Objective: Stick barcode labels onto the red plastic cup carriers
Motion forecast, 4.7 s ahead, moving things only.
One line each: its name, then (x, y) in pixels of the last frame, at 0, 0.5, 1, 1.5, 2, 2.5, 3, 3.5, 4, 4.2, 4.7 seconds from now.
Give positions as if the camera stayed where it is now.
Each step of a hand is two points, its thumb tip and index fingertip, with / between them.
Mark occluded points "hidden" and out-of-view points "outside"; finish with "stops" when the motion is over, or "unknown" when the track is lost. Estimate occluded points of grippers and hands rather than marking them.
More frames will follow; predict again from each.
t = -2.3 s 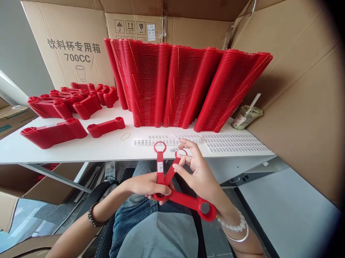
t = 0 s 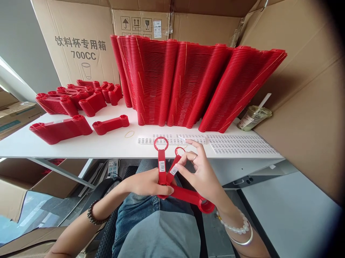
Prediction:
small bunch of red cup carriers: (172, 187) (172, 187) (172, 187) (168, 180) (167, 178) (168, 177) (170, 180) (171, 166) (167, 162) stops
white barcode label: (182, 140) (181, 142) (180, 143) (170, 142) (168, 137) (180, 139) (192, 133) (209, 125) (181, 158) stops
left hand: (172, 193)/(169, 195) (173, 193)/(177, 194) (173, 193)/(177, 194) (171, 190)/(167, 188) (171, 185)/(168, 183) (173, 187)/(171, 187) (172, 191)/(172, 192) (174, 172)/(177, 165) (173, 158)/(171, 157) stops
right hand: (178, 163)/(183, 142) (178, 162)/(181, 143) (178, 163)/(180, 146) (175, 163)/(170, 144) (174, 161)/(170, 137) (174, 157)/(183, 132) (168, 167)/(190, 129) (187, 159)/(206, 129) (185, 153)/(187, 160) stops

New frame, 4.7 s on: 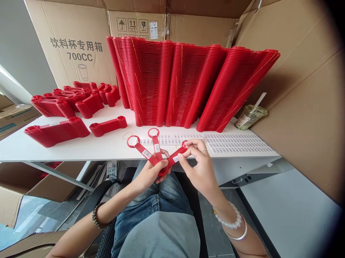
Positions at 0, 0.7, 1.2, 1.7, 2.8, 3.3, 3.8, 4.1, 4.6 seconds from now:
small bunch of red cup carriers: (164, 162) (160, 160) (170, 167) (174, 168) (93, 140) (103, 137) (91, 142) stops
thin yellow rubber band: (127, 135) (127, 135) (127, 135) (127, 135) hidden hidden (118, 129) (116, 131) (107, 134)
white barcode label: (176, 158) (173, 155) (178, 168) (172, 174) hidden hidden hidden hidden hidden
left hand: (168, 159)/(168, 159) (166, 158)/(164, 156) (176, 188)/(178, 183) (168, 187)/(169, 174) (99, 145)/(95, 145) (106, 142)/(104, 141) (118, 135)/(117, 127) (118, 132)/(118, 135) (109, 132)/(112, 121)
right hand: (181, 152)/(183, 160) (175, 148)/(190, 137) (183, 145)/(187, 136) (171, 154)/(173, 147) (128, 137)/(126, 141) (121, 134)/(124, 131) (119, 125)/(121, 129) (114, 129)/(117, 132) (106, 138)/(110, 142)

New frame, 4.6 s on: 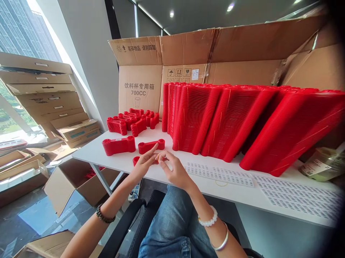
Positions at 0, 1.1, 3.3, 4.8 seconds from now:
thick stack of red cup carriers: (119, 145) (120, 147) (102, 151) (101, 153)
thin yellow rubber band: (158, 156) (146, 156) hidden hidden
left hand: (158, 154)/(159, 143) (123, 151)/(118, 148) (104, 155)/(101, 151) (103, 158)/(107, 155)
right hand: (159, 159)/(160, 163) (142, 165)/(146, 154) (107, 150)/(110, 148) (112, 155)/(116, 154)

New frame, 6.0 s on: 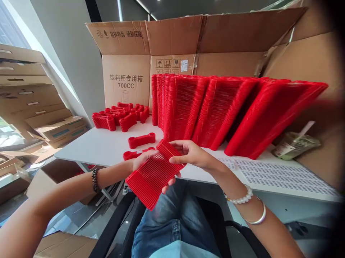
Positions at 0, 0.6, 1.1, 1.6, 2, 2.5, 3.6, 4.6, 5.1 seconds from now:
thick stack of red cup carriers: (155, 174) (192, 190) (203, 190) (201, 184) (203, 185) (200, 185) (149, 163) (141, 191) (134, 141)
thin yellow rubber band: (168, 150) (207, 183) (221, 190) (220, 185) (221, 186) (219, 186) hidden hidden hidden
left hand: (159, 151)/(174, 177) (199, 167)/(210, 209) (197, 171)/(197, 201) (188, 167)/(192, 198) (188, 167)/(197, 199) (185, 166)/(192, 198) (124, 153)/(143, 163) (114, 219)/(118, 237) (130, 151)/(136, 141)
right hand: (168, 163)/(160, 148) (211, 215)/(207, 154) (216, 205)/(220, 168) (214, 197)/(219, 167) (216, 198)/(220, 169) (214, 198)/(218, 168) (165, 166)/(160, 146) (164, 186)/(166, 175) (171, 164)/(183, 144)

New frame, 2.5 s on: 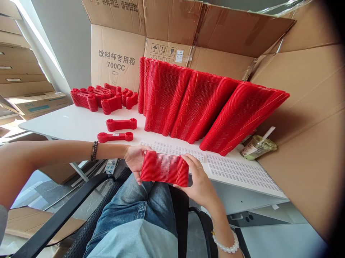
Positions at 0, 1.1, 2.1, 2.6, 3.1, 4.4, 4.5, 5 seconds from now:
thick stack of red cup carriers: (164, 168) (116, 142) (97, 163) (98, 117) (140, 115) (140, 121) stops
left hand: (155, 151)/(155, 179) (89, 128)/(113, 143) (63, 185)/(55, 197) (95, 127)/(97, 115) (137, 115)/(146, 111) (140, 119)/(140, 111) (139, 115)/(137, 108) (141, 123)/(142, 116)
right hand: (175, 182)/(181, 155) (134, 148)/(126, 126) (126, 164)/(124, 151) (137, 145)/(142, 123) (169, 157)/(186, 142) (173, 155)/(185, 140) (174, 155)/(185, 140) (170, 155)/(178, 140)

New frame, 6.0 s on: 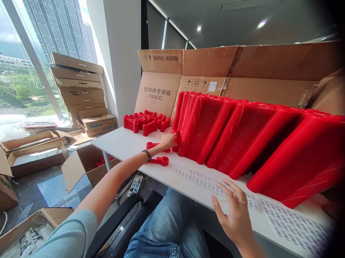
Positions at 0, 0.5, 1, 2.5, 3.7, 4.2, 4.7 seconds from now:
small bunch of red cup carriers: (157, 161) (157, 161) (157, 161) (157, 161) (159, 161) (217, 203) (221, 210)
left hand: (177, 144)/(176, 138) (175, 142)/(174, 137) (177, 141)/(175, 135) (173, 139)/(169, 131) (153, 163)/(152, 162) (201, 203)/(202, 201) (206, 213)/(202, 212)
right hand: (214, 194)/(215, 182) (213, 194)/(213, 183) (213, 195)/(213, 184) (213, 196)/(214, 185) (223, 193)/(224, 182) (217, 194)/(217, 185) (242, 209)/(241, 197)

